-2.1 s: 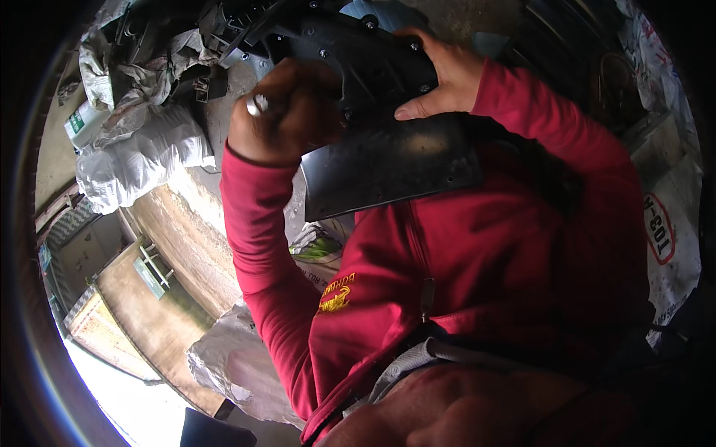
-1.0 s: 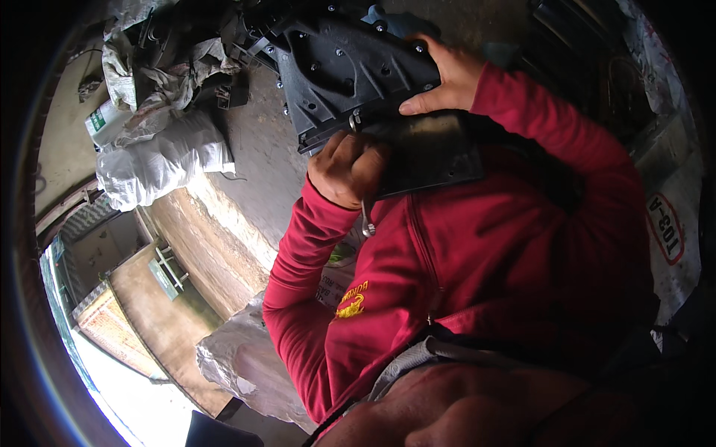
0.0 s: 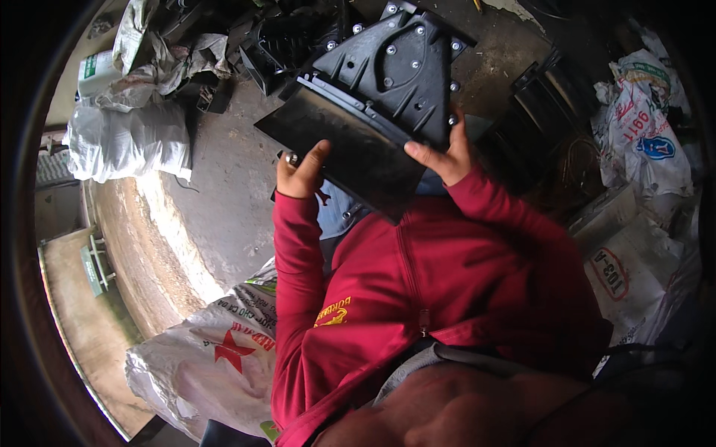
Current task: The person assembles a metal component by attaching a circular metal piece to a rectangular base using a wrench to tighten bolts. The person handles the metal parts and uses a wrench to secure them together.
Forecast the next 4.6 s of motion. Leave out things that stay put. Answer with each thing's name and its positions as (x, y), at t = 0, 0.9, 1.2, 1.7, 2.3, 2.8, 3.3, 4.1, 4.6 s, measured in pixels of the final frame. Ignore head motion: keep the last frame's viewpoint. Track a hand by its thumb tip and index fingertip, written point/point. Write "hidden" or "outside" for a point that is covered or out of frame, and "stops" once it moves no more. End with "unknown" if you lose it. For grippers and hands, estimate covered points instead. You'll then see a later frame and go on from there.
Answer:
black housing assembly with bolted curved base: (369, 110) (377, 128) (375, 141) (381, 146) (382, 148) (378, 148) (377, 146) (377, 152) (373, 154)
silver combination wrench: (304, 177) (257, 158) (310, 149) (322, 133) (343, 168) (312, 168) (318, 173) (319, 185) (342, 193)
left hand: (315, 143)/(324, 147) (191, 98)/(256, 91) (265, 108)/(302, 128) (295, 88)/(306, 112) (342, 165)/(315, 155) (312, 172)/(321, 152) (320, 180)/(326, 163) (322, 189)/(317, 187) (347, 193)/(346, 212)
right hand: (409, 148)/(435, 97) (402, 86)/(389, 56) (398, 105)/(385, 71) (394, 116)/(381, 77) (392, 122)/(382, 72) (387, 121)/(377, 69) (374, 126)/(363, 70) (373, 138)/(353, 78) (375, 140)/(357, 78)

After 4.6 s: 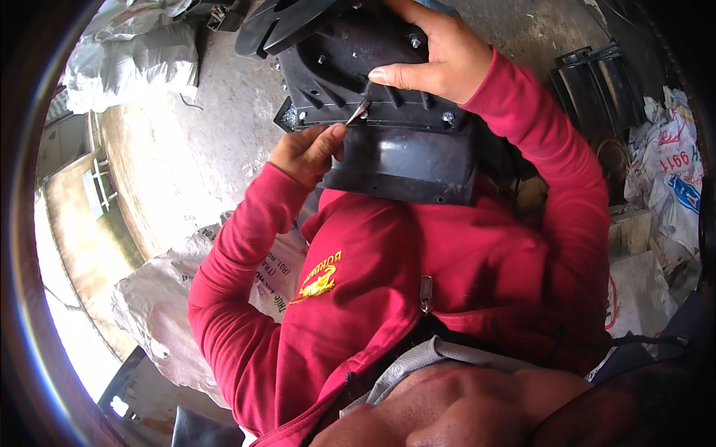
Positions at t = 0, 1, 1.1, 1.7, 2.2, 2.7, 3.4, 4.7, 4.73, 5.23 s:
black housing assembly with bolted curved base: (377, 95) (374, 105) (374, 103) (376, 97) (362, 83) (358, 64) (390, 10) (368, 73) (368, 71) (366, 67)
silver combination wrench: (339, 131) (323, 117) (327, 124) (326, 137) (317, 115) (307, 92) (295, 13) (360, 105) (359, 103) (346, 103)
left hand: (343, 132)/(341, 152) (333, 121)/(319, 120) (338, 129)/(330, 132) (330, 132)/(321, 132) (318, 113)/(295, 114) (320, 87)/(300, 100) (320, 44)/(305, 10) (356, 123)/(355, 89) (356, 122)/(353, 89) (351, 119)/(342, 86)
right hand: (382, 78)/(372, 3) (386, 77)/(378, 4) (384, 75)/(378, 3) (380, 66)/outside (358, 60)/(369, 3) (384, 15)/outside (447, 35)/(453, 19) (418, 25)/(437, 21) stops

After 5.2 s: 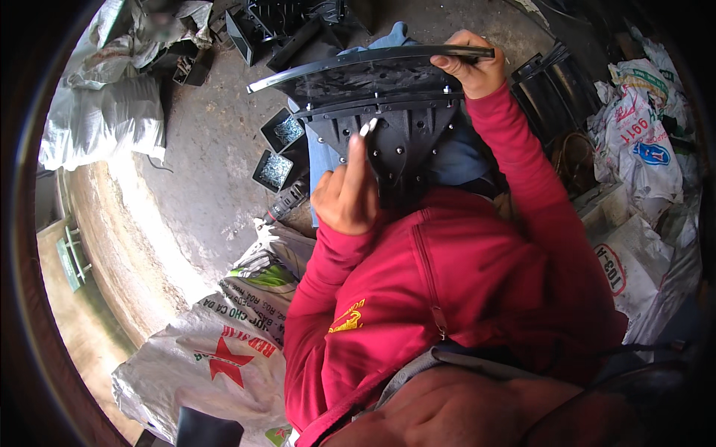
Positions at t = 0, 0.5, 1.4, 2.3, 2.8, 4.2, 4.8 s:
black housing assembly with bolted curved base: (378, 107) (379, 108) (384, 112) (375, 108) (361, 69) (369, 116) (357, 113)
silver combination wrench: (360, 145) (364, 140) (331, 110) (359, 154) (320, 101) hidden (254, 169)
left hand: (362, 162)/(360, 127) (359, 161)/(358, 125) (319, 120)/(336, 101) (352, 171)/(348, 149) (323, 141)/(303, 92) (292, 175)/(282, 178) (260, 164)/(257, 171)
right hand: (426, 61)/(440, 58) (430, 65)/(441, 61) (435, 74)/(438, 57) (424, 52)/(437, 46) (409, 1)/(411, 0) (466, 55)/(440, 49) (451, 90)/(458, 42)

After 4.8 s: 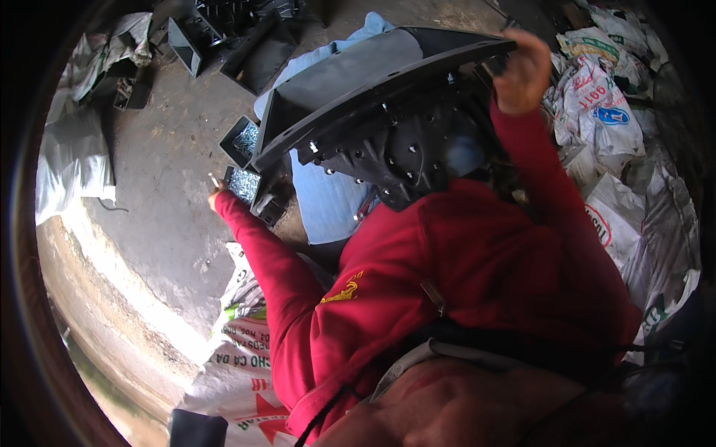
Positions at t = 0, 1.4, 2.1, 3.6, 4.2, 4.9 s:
black housing assembly with bolted curved base: (375, 112) (399, 117) (399, 113) (398, 103) (396, 99) (406, 107)
silver combination wrench: (216, 183) (369, 183) (363, 221) (395, 170) (394, 152) (390, 183)
left hand: (222, 177)/(220, 185) (379, 184)/(373, 162) (368, 234)/(361, 206) (397, 181)/(409, 156) (403, 141)/(402, 143) (394, 166)/(395, 156)
right hand: (485, 93)/(484, 43) (453, 99)/(454, 88) (454, 66)/(455, 59) (440, 68)/(439, 59) (441, 70)/(438, 61) (453, 75)/(451, 67)

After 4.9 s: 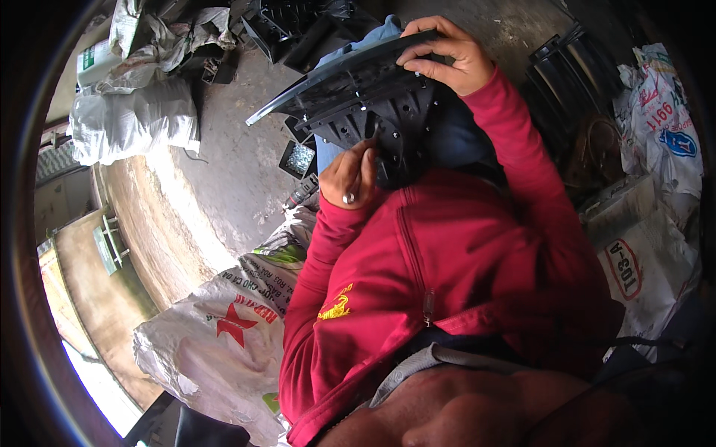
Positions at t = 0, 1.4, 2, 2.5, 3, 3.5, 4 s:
silver combination wrench: (360, 163) (360, 143) (292, 151) (332, 118) (328, 105) (359, 94) (353, 108)
small silver nut: (417, 74) hidden (421, 76) (365, 91) (360, 99) hidden hidden
left hand: (366, 149)/(366, 141) (372, 109)/(362, 124) (314, 106)/(338, 119) (351, 112)/(344, 102) (352, 106)/(347, 97) (349, 109)/(341, 88) (345, 111)/(338, 94)
right hand: (410, 64)/(403, 57) (409, 72)/(404, 65) (427, 78)/(423, 65) (376, 91)/(369, 82) (373, 98)/(365, 89) (373, 117)/(372, 95) (368, 117)/(369, 102)

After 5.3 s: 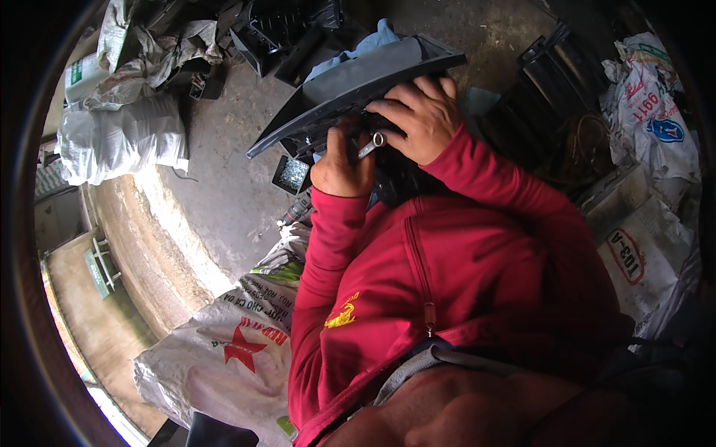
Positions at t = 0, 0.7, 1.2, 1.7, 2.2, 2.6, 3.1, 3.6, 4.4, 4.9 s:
silver combination wrench: (364, 151) (363, 146) (361, 145) (361, 149) (357, 146) (366, 151) (358, 149) (348, 150) (363, 146) (349, 146)
right hand: (382, 132)/(374, 109) (385, 129)/(376, 106) (385, 128)/(374, 109) (383, 129)/(370, 101) (384, 129)/(371, 99) (384, 129)/(370, 96) (385, 130)/(372, 92) (383, 134)/(371, 93) (385, 130)/(376, 95) (391, 130)/(379, 106)

